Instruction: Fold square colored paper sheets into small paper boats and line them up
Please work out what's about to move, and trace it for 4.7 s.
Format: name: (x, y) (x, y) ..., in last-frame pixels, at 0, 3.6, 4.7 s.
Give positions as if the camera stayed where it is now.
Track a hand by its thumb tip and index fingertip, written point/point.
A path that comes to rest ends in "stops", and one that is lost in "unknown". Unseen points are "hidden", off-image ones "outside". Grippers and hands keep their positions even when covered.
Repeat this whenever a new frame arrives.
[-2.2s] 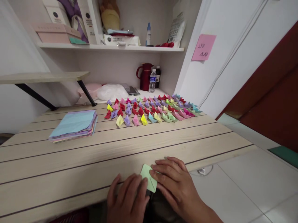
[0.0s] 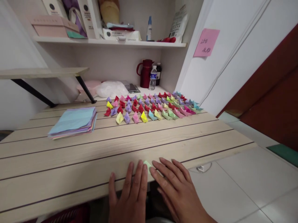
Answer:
light green folded paper: (148, 167) (143, 175) (142, 129)
left hand: (135, 190)/(148, 170) (140, 166)/(143, 169) (143, 125)/(144, 131)

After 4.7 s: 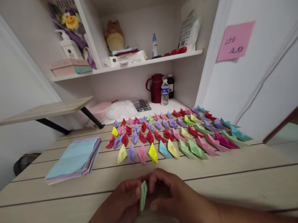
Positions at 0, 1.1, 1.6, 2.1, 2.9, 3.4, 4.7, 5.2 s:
light green folded paper: (144, 195) (138, 182) (132, 192) (135, 188) (136, 186) (142, 174) (138, 196) (139, 191)
left hand: (146, 191)/(147, 201) (135, 173)/(145, 167) unknown
right hand: (150, 212)/(154, 193) (133, 193)/(140, 188) (133, 189)/(138, 192) (127, 212)/(137, 180) (134, 188)/(142, 188) (140, 172)/(147, 181) (127, 210)/(135, 211) (130, 202)/(140, 208)

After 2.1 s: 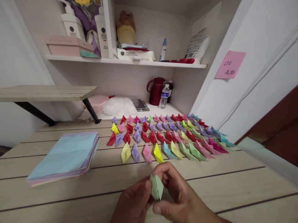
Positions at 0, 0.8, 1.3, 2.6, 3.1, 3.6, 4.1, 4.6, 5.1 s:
light green folded paper: (156, 187) (154, 185) (159, 173) (157, 195) (155, 191) (152, 212) outside outside outside
left hand: (154, 182)/(162, 183) (151, 182)/(149, 189) (139, 176)/(141, 176) (154, 189)/(155, 199) (155, 188)/(152, 190) (153, 204)/(149, 206) outside outside outside
right hand: (154, 212)/(155, 179) (153, 187)/(159, 187) (160, 170)/(163, 180) (153, 210)/(154, 212) (149, 202)/(154, 207) (153, 211)/outside outside outside outside

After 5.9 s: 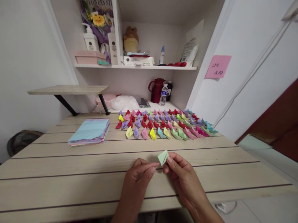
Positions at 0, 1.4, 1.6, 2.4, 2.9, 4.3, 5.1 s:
light green folded paper: (163, 157) (156, 166) (156, 165) (155, 167) stops
left hand: (155, 169)/(159, 166) (156, 161)/(150, 178) (154, 160)/(151, 177) (155, 167)/(152, 173) (155, 167)/(154, 174) (155, 165)/(149, 174) (152, 165)/(143, 183)
right hand: (168, 157)/(164, 160) (164, 165)/(159, 167) (164, 164)/(160, 167) (159, 173)/(159, 155) (159, 180)/(157, 155) (160, 172)/(158, 168) (161, 173)/(160, 170)

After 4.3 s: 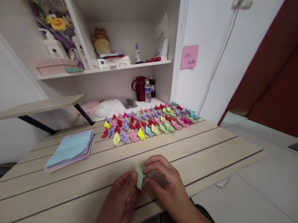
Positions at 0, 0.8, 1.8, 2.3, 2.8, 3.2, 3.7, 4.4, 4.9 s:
light green folded paper: (140, 176) (141, 176) (139, 178) (137, 181) (136, 184) (135, 186) (130, 190) (120, 184) (131, 181)
left hand: (140, 173)/(137, 184) (138, 173)/(132, 194) (138, 175)/(132, 193) (128, 186)/(124, 170) (132, 192)/(136, 185) (132, 193)/(133, 189) (125, 202)/(132, 187) (119, 184)/(119, 182) (134, 184)/(133, 177)
right hand: (148, 178)/(144, 175) (148, 179)/(145, 177) (148, 177)/(144, 183) (146, 178)/(139, 185) (143, 183)/(137, 190) (142, 184)/(137, 190) (138, 181)/(138, 187) (129, 198)/(124, 177) (135, 178)/(136, 183)

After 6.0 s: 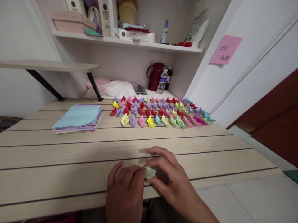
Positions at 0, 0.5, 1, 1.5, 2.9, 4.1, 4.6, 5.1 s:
left hand: (140, 177)/(146, 172) (139, 177)/(146, 172) (140, 177)/(147, 175) (133, 171)/(135, 169) (137, 174)/(146, 170) (140, 174)/(144, 174) (144, 177)/(148, 169) (142, 172)/(145, 173)
right hand: (152, 176)/(147, 169) (153, 170)/(150, 174) (152, 169)/(149, 172) (153, 169)/(154, 175) (152, 171)/(150, 177) (151, 169)/(150, 176) (151, 168)/(149, 174) (150, 167)/(149, 171)

